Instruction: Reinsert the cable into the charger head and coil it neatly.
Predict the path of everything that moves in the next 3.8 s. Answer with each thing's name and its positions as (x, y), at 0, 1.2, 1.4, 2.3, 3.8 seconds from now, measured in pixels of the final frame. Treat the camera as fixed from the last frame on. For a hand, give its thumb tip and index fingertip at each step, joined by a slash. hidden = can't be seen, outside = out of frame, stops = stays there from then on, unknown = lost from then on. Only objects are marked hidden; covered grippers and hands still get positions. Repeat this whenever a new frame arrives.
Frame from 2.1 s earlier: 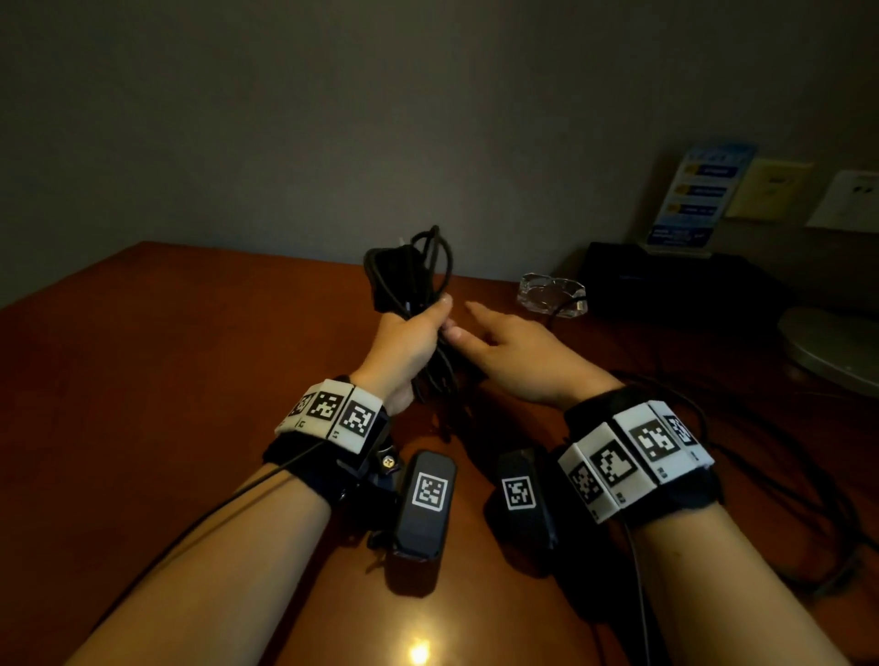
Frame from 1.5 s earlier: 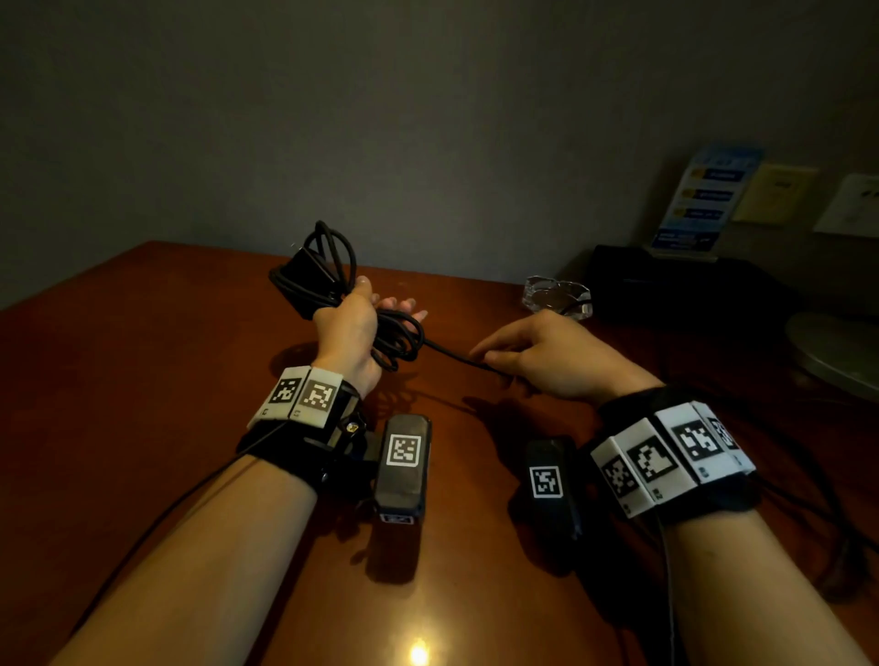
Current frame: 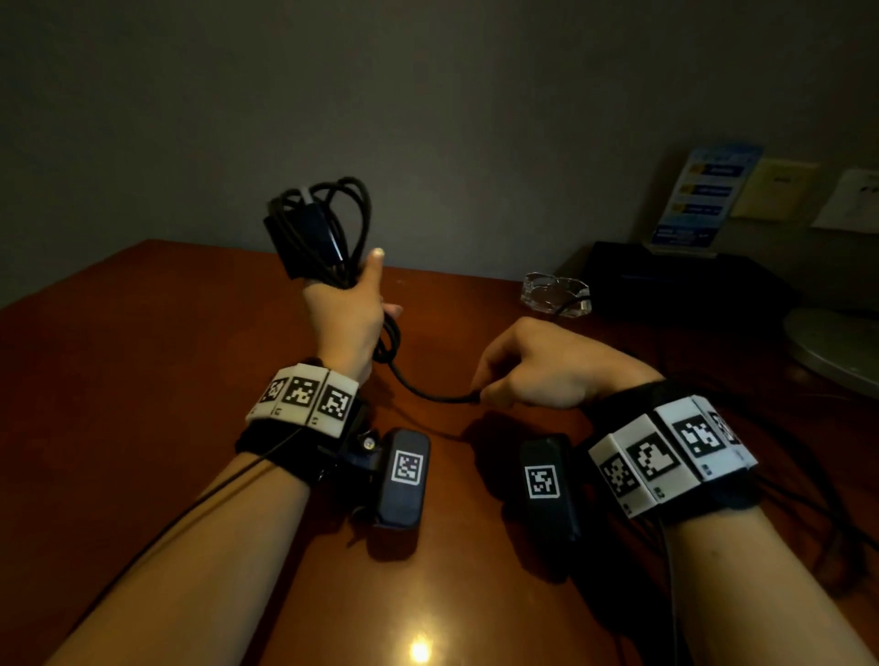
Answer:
black cable with charger head: (334, 261) (464, 329) (432, 325) (465, 293) (416, 298)
left hand: (373, 251)/(358, 262) (494, 364)/(492, 359) (467, 335)/(458, 347) (505, 330)/(507, 327) (453, 301)/(456, 302)
right hand: (479, 392)/(468, 393) (463, 320)/(506, 326) (493, 290)/(508, 292) (521, 279)/(503, 310) (461, 345)/(453, 347)

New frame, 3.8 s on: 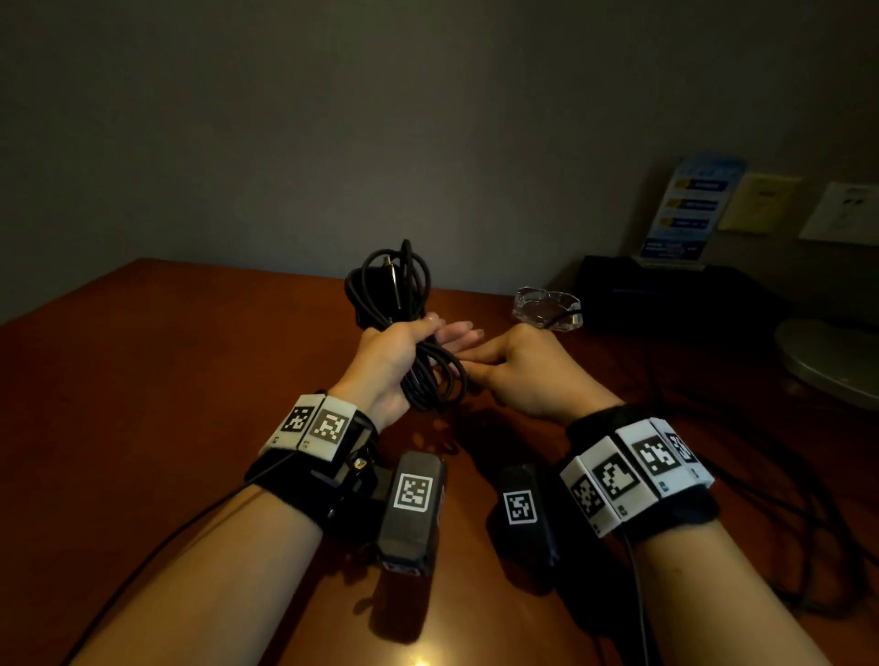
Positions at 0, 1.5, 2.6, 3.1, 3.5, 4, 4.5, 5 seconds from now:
black cable with charger head: (404, 316) (302, 326) (377, 296) (446, 328) (423, 341) (444, 359) (459, 368) (435, 348)
left hand: (441, 319)/(445, 320) (320, 316)/(326, 312) (416, 288)/(405, 312) (507, 347)/(496, 350) (467, 374)/(459, 375) (476, 397)/(460, 387) (481, 416)/(472, 403) (466, 378)/(464, 378)
right hand: (449, 363)/(442, 365) (451, 394)/(444, 398) (435, 365)/(432, 375) (460, 349)/(492, 330) (476, 350)/(483, 343) (495, 320)/(484, 319) (510, 322)/(516, 312) (523, 299)/(523, 313)

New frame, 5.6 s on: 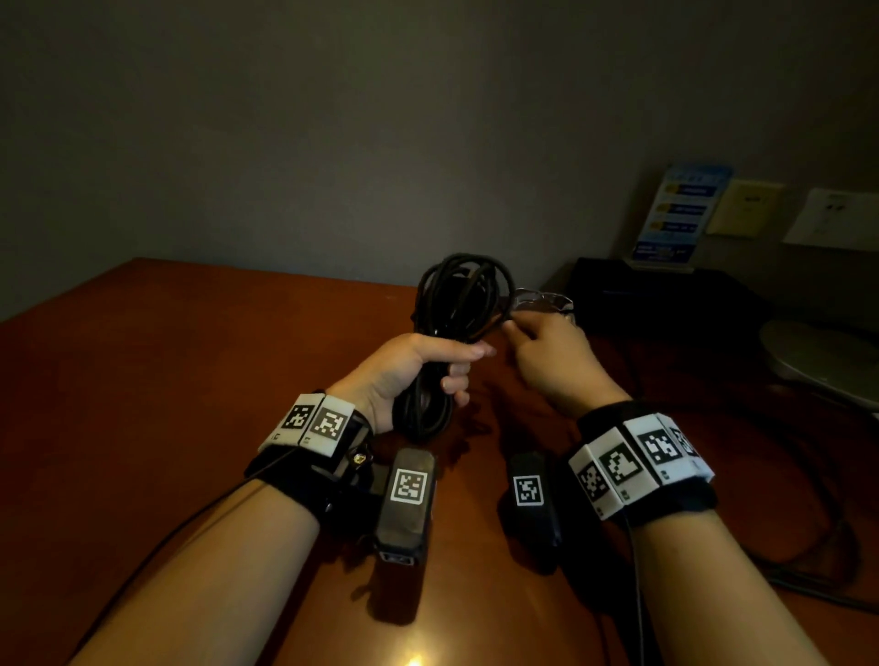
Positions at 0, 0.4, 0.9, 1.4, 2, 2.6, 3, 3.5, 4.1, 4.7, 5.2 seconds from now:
black cable with charger head: (446, 330) (390, 301) (414, 316) (374, 314) (334, 323) (367, 321) (406, 317) (456, 350) (428, 336) (430, 325) (447, 352)
left hand: (481, 356)/(494, 356) (418, 289)/(434, 301) (447, 313)/(458, 328) (409, 306)/(416, 314) (360, 320)/(356, 324) (393, 314)/(398, 320) (457, 296)/(436, 343) (512, 381)/(497, 378) (470, 372)/(451, 361) (477, 354)/(459, 348) (480, 376)/(467, 381)
right hand: (507, 319)/(494, 317) (482, 356)/(468, 339) (471, 358)/(463, 357) (464, 368)/(443, 353) (467, 388)/(455, 381) (462, 424)/(456, 419) (457, 394)/(457, 397) (464, 377)/(494, 370) (538, 286)/(532, 301) (508, 312)/(501, 319) (516, 285)/(516, 288)

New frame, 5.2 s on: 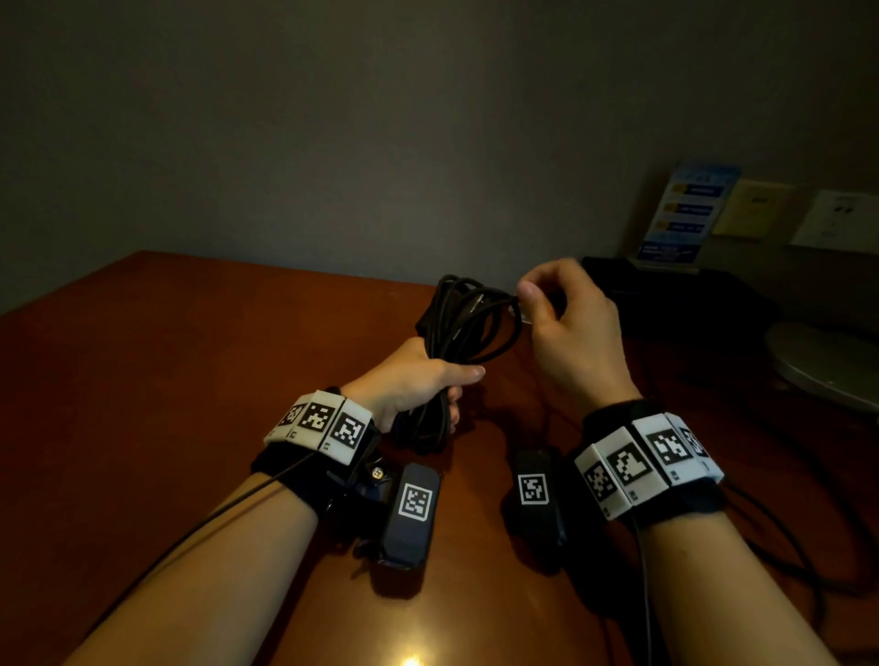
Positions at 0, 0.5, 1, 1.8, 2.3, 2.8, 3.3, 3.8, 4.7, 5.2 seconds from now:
black cable with charger head: (450, 349) (479, 375) (452, 350) (452, 345) (409, 314) (348, 300) (347, 299) (393, 298) (445, 334) (375, 311)
left hand: (483, 373)/(470, 378) (499, 427)/(453, 438) (488, 368)/(496, 383) (491, 363)/(496, 366) (448, 312)/(453, 332) (383, 286)/(391, 301) (385, 295)/(390, 305) (432, 287)/(427, 292) (480, 388)/(489, 357) (417, 335)/(400, 335)
right hand: (521, 282)/(521, 285) (515, 269)/(534, 283) (514, 298)/(498, 302) (483, 355)/(483, 357) (462, 332)/(449, 329) (477, 358)/(483, 391) (493, 382)/(500, 386) (438, 391)/(447, 396) (473, 356)/(476, 337) (503, 332)/(500, 329)

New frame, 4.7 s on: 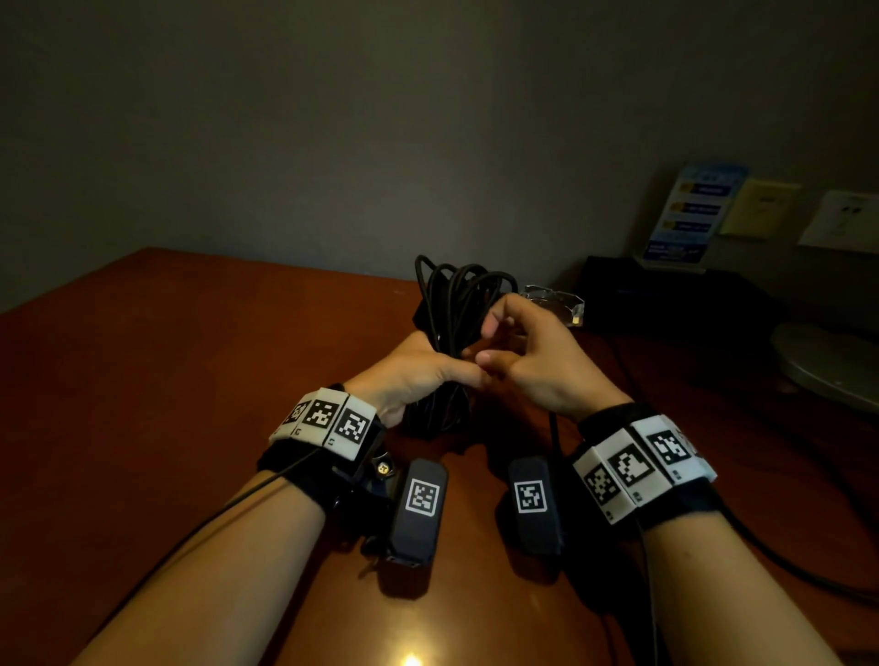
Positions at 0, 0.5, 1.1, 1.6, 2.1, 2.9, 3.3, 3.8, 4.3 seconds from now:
black cable with charger head: (453, 332) (382, 309) (360, 303) (445, 338) (460, 347) (474, 341) (464, 339) (430, 315) (346, 298)
left hand: (488, 387)/(497, 355) (424, 333)/(408, 333) (397, 324)/(384, 324) (452, 387)/(458, 365) (467, 399)/(459, 390) (504, 376)/(512, 380) (499, 358)/(504, 346) (467, 329)/(466, 331) (378, 297)/(378, 297)
right hand: (481, 355)/(485, 335) (510, 331)/(508, 327) (518, 339)/(510, 350) (559, 269)/(545, 263) (551, 262)/(538, 254) (510, 331)/(491, 330) (494, 338)/(482, 338) (500, 328)/(492, 342) (556, 351)/(545, 368)

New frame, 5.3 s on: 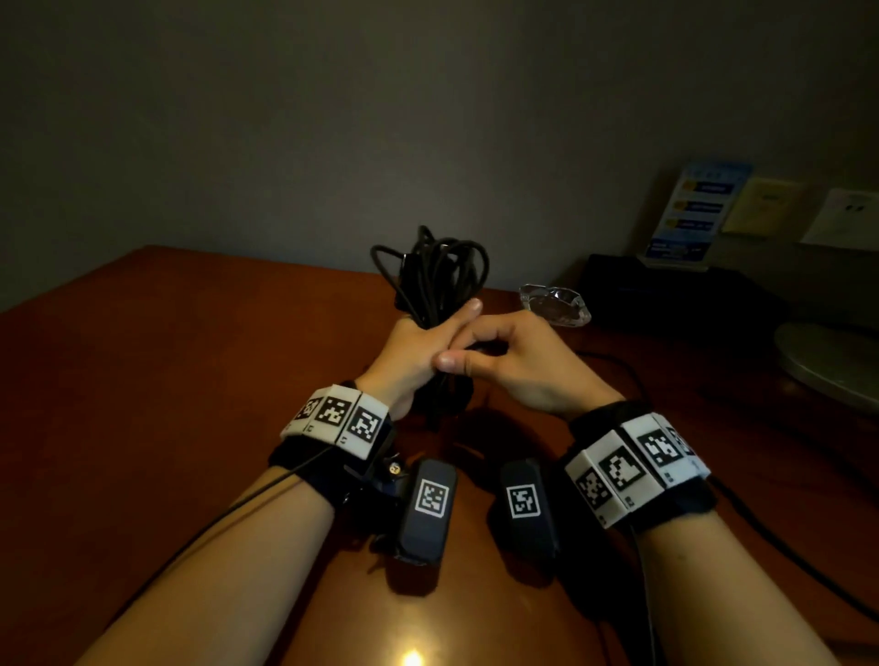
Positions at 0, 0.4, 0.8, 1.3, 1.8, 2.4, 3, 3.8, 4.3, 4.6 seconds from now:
black cable with charger head: (439, 305) (460, 315) (452, 331) (396, 321) (455, 335) (488, 367) (458, 320) (441, 312) (428, 310) (354, 301)
left hand: (475, 300)/(477, 313) (479, 296)/(508, 337) (480, 361)/(486, 352) (428, 338)/(417, 348) (472, 372)/(476, 366) (494, 412)/(483, 391) (487, 355)/(488, 349) (477, 337)/(476, 330) (465, 317)/(484, 321) (391, 302)/(378, 306)
right hand: (432, 361)/(440, 366) (458, 327)/(492, 324) (473, 330)/(511, 320) (543, 289)/(537, 292) (592, 238)/(578, 237) (581, 229)/(566, 234) (524, 309)/(513, 332) (487, 335)/(463, 329) (467, 344)/(448, 337) (474, 375)/(474, 390)

